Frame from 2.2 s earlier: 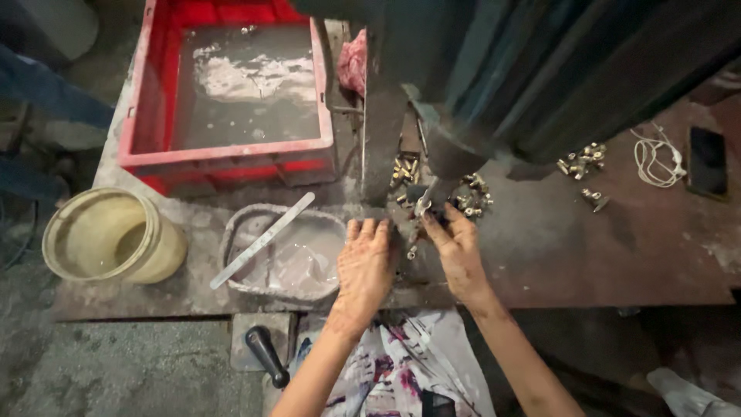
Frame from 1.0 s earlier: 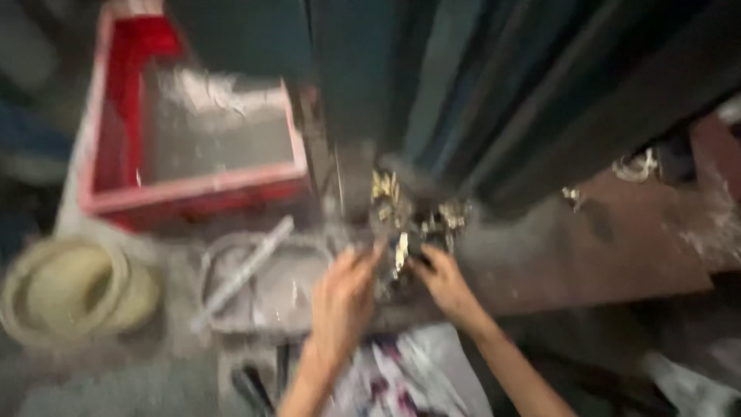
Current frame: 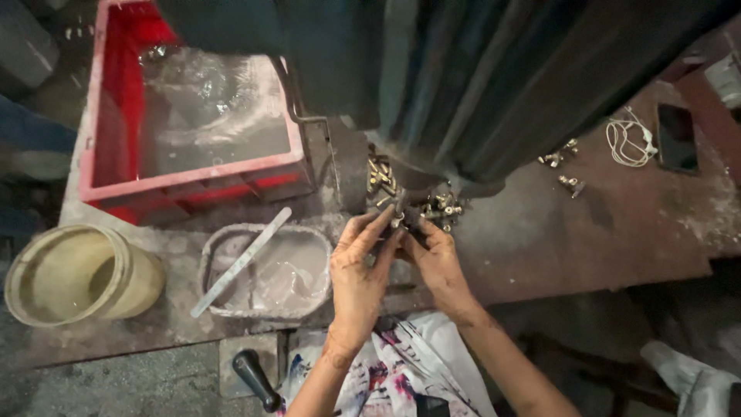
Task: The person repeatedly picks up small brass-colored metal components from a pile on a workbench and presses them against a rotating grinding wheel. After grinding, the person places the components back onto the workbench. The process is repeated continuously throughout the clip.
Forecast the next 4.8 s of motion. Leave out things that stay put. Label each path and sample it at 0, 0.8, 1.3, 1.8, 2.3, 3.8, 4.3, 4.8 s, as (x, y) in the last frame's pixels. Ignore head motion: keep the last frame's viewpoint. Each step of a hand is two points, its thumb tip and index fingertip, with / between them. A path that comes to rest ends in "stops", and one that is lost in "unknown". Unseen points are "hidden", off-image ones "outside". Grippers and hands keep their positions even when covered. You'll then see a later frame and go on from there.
small brass valve body: hidden hidden (450, 281) (389, 240) (384, 261) stops
left hand: (396, 237)/(391, 208) (437, 249)/(438, 230) (443, 291)/(442, 267) (373, 283)/(374, 240) (452, 300)/(449, 282) (368, 293)/(363, 278) (378, 248)/(376, 237) (366, 290)/(357, 268)
right hand: (402, 235)/(396, 221) (394, 221)/(409, 200) (407, 219)/(394, 215) (410, 220)/(394, 213) (404, 234)/(395, 209) (399, 222)/(390, 210) (399, 224)/(391, 214) (401, 223)/(391, 216)

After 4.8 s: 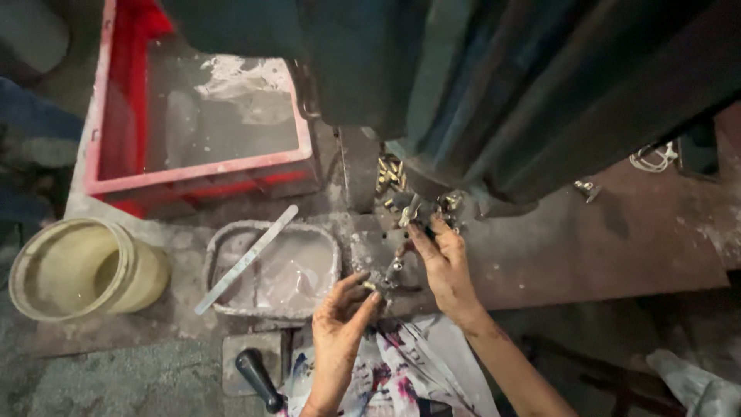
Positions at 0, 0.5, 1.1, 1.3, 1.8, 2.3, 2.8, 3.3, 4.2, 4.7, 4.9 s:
black holder tool: (425, 220) (418, 237) (410, 260) (408, 259) (425, 225) (425, 234) (418, 215) (421, 215) (411, 215) (419, 221) (418, 216)
small brass valve body: (409, 214) (402, 232) (264, 117) (212, 74) hidden hidden hidden hidden hidden hidden hidden
small brass valve body: (396, 264) (396, 264) (396, 264) (396, 264) (407, 219) (405, 214) (403, 209) (405, 210) (396, 210) (403, 215) (404, 211)
left hand: (375, 295)/(367, 271) (394, 267)/(413, 231) (308, 259)/(302, 238) (368, 275)/(366, 247) (382, 249)/(382, 227) (494, 230)/(496, 215) (450, 268)/(450, 255) (480, 235)/(486, 210) (461, 283)/(467, 270) (304, 294)/(308, 279) (308, 297)/(313, 283)
right hand: (413, 228)/(403, 220) (407, 248)/(400, 236) (424, 281)/(410, 269) (408, 275)/(410, 255) (411, 233)/(408, 226) (406, 235)/(407, 217) (404, 225)/(419, 208) (411, 229)/(417, 216) (402, 227)/(412, 206) (404, 226)/(397, 217) (406, 224)/(399, 218)

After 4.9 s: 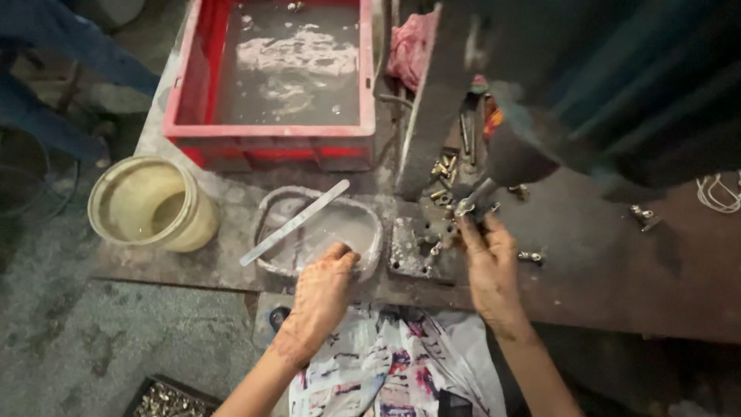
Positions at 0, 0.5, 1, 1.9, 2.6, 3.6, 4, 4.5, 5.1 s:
black holder tool: (477, 215) (476, 220) (473, 222) (475, 224) (469, 246) (477, 231) (470, 226) (470, 223) (487, 210)
small brass valve body: (464, 208) (460, 212) (459, 211) (468, 214) (459, 243) hidden hidden hidden hidden
small brass valve body: (434, 250) (434, 250) (434, 250) (434, 250) hidden (461, 224) (444, 215) (432, 226) (455, 210)
small brass valve body: hidden hidden hidden hidden hidden hidden hidden (485, 329) (446, 246)
left hand: (351, 276)/(358, 263) (367, 276)/(370, 267) (419, 291)/(417, 277) (406, 287)/(399, 266) (421, 257)/(428, 235) (461, 238)/(468, 210) (492, 283)/(502, 272) (488, 313)/(485, 310) (432, 279)/(447, 251)
right hand: (464, 222)/(457, 215) (459, 224)/(453, 216) (455, 225)/(450, 216) (461, 226)/(454, 221) (457, 259)/(453, 242) (465, 236)/(464, 221) (456, 231)/(450, 224) (460, 229)/(451, 216) (475, 225)/(460, 207)

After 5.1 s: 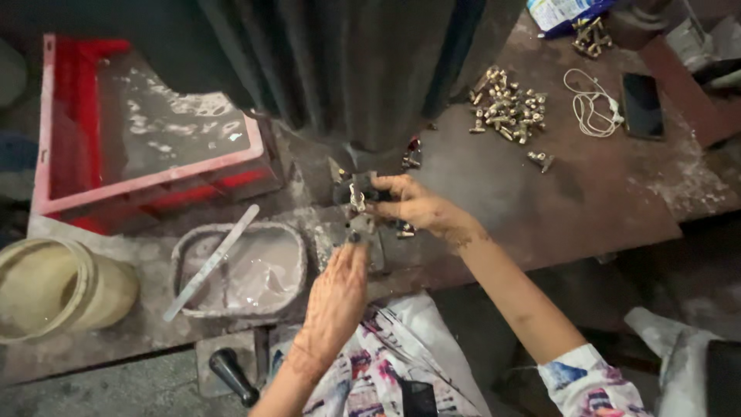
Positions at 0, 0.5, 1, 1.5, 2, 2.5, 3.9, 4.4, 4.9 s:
black holder tool: (375, 191) (365, 202) (369, 206) (367, 206) (367, 212) (367, 214) (374, 287) (370, 241) (379, 212)
small brass valve body: (354, 236) (347, 251) (347, 251) (347, 251) (347, 251) (347, 251) (347, 251) (346, 250) (360, 200)
left hand: (355, 271)/(361, 240) (407, 265)/(406, 254) (271, 299)/(273, 282) (278, 290)/(280, 277) (348, 290)/(339, 276) (328, 259)/(332, 230) (350, 286)/(351, 271) (336, 267)/(327, 240) (344, 228)/(338, 204)
right hand: (368, 208)/(351, 196) (357, 218)/(348, 208) (354, 214)/(345, 202) (356, 214)/(345, 207) (358, 216)/(348, 205) (355, 218)/(349, 213) (383, 300)/(366, 278) (371, 255)/(371, 230) (362, 217)/(356, 208)

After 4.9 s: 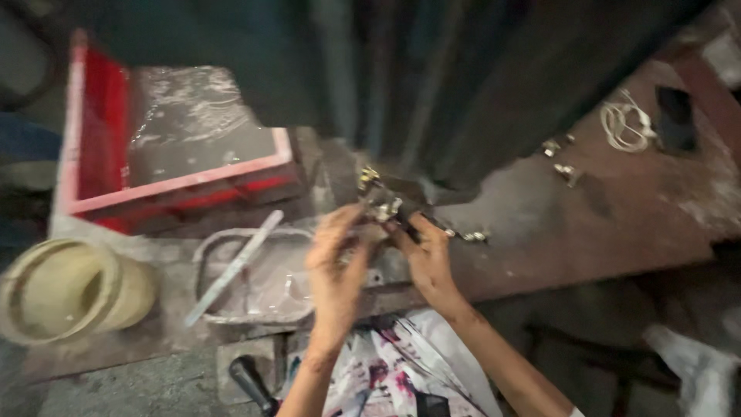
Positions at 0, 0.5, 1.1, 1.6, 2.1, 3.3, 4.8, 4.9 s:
black holder tool: (405, 224) (393, 218) (401, 202) (401, 207) (394, 204) (398, 223) (399, 218) (402, 215)
small brass valve body: hidden hidden (402, 258) (393, 263) (375, 268) stops
left hand: (373, 241)/(368, 217) (457, 245)/(471, 224) (412, 292)/(424, 266) (417, 293)/(418, 265) (413, 264)/(419, 240) (330, 302)/(328, 290) (347, 284)/(330, 256) (342, 267)/(318, 239)
right hand: (388, 228)/(381, 219) (375, 224)/(389, 204) (392, 220)/(376, 210) (391, 221)/(373, 209) (387, 220)/(374, 209) (386, 225)/(376, 215) (389, 230)/(379, 223) (393, 229)/(384, 221)

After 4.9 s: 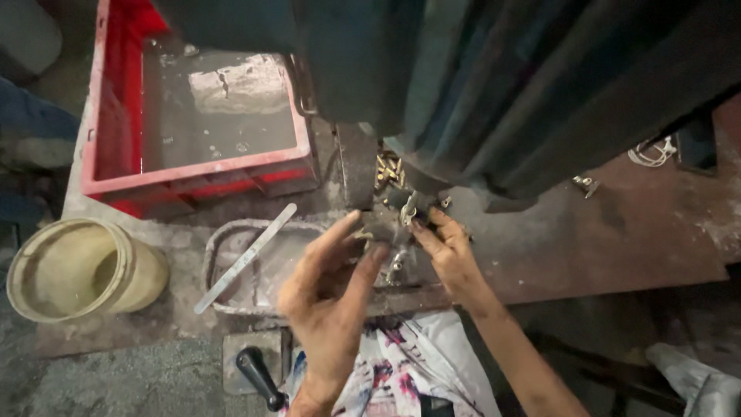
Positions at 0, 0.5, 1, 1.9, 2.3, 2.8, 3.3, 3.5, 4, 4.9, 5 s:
black holder tool: (424, 214) (414, 243) (403, 257) (416, 221) (412, 214) (423, 208) (424, 203) (417, 206) (420, 204) (422, 214) (425, 215)
small brass valve body: (408, 212) (398, 238) (200, 73) hidden hidden hidden hidden hidden hidden hidden hidden
small brass valve body: (396, 264) (396, 264) (396, 264) (394, 212) (397, 212) (404, 210) (407, 212) (401, 214) (404, 209) stops
small brass valve body: hidden hidden hidden hidden hidden (453, 304) (402, 254) (397, 242) (394, 258) stops
orange and red patterned rag: hidden hidden hidden hidden (475, 158) (479, 189) stops
left hand: (368, 262)/(347, 232) (385, 263)/(386, 244) (353, 277)/(351, 252) (447, 220)/(447, 207) (486, 204)/(481, 189) (440, 293)/(456, 291) (404, 295)/(415, 269) (395, 276)/(402, 246) (437, 288)/(440, 278) (320, 294)/(320, 285) (312, 286)/(314, 274)
right hand: (414, 227)/(405, 219) (413, 269)/(410, 251) (405, 279)/(404, 261) (399, 226)/(405, 219) (401, 221)/(411, 207) (408, 219)/(395, 211) (414, 219)/(398, 213) (409, 221)/(394, 213) (410, 220)/(395, 210) (411, 219)/(403, 208) (411, 222)/(403, 212)

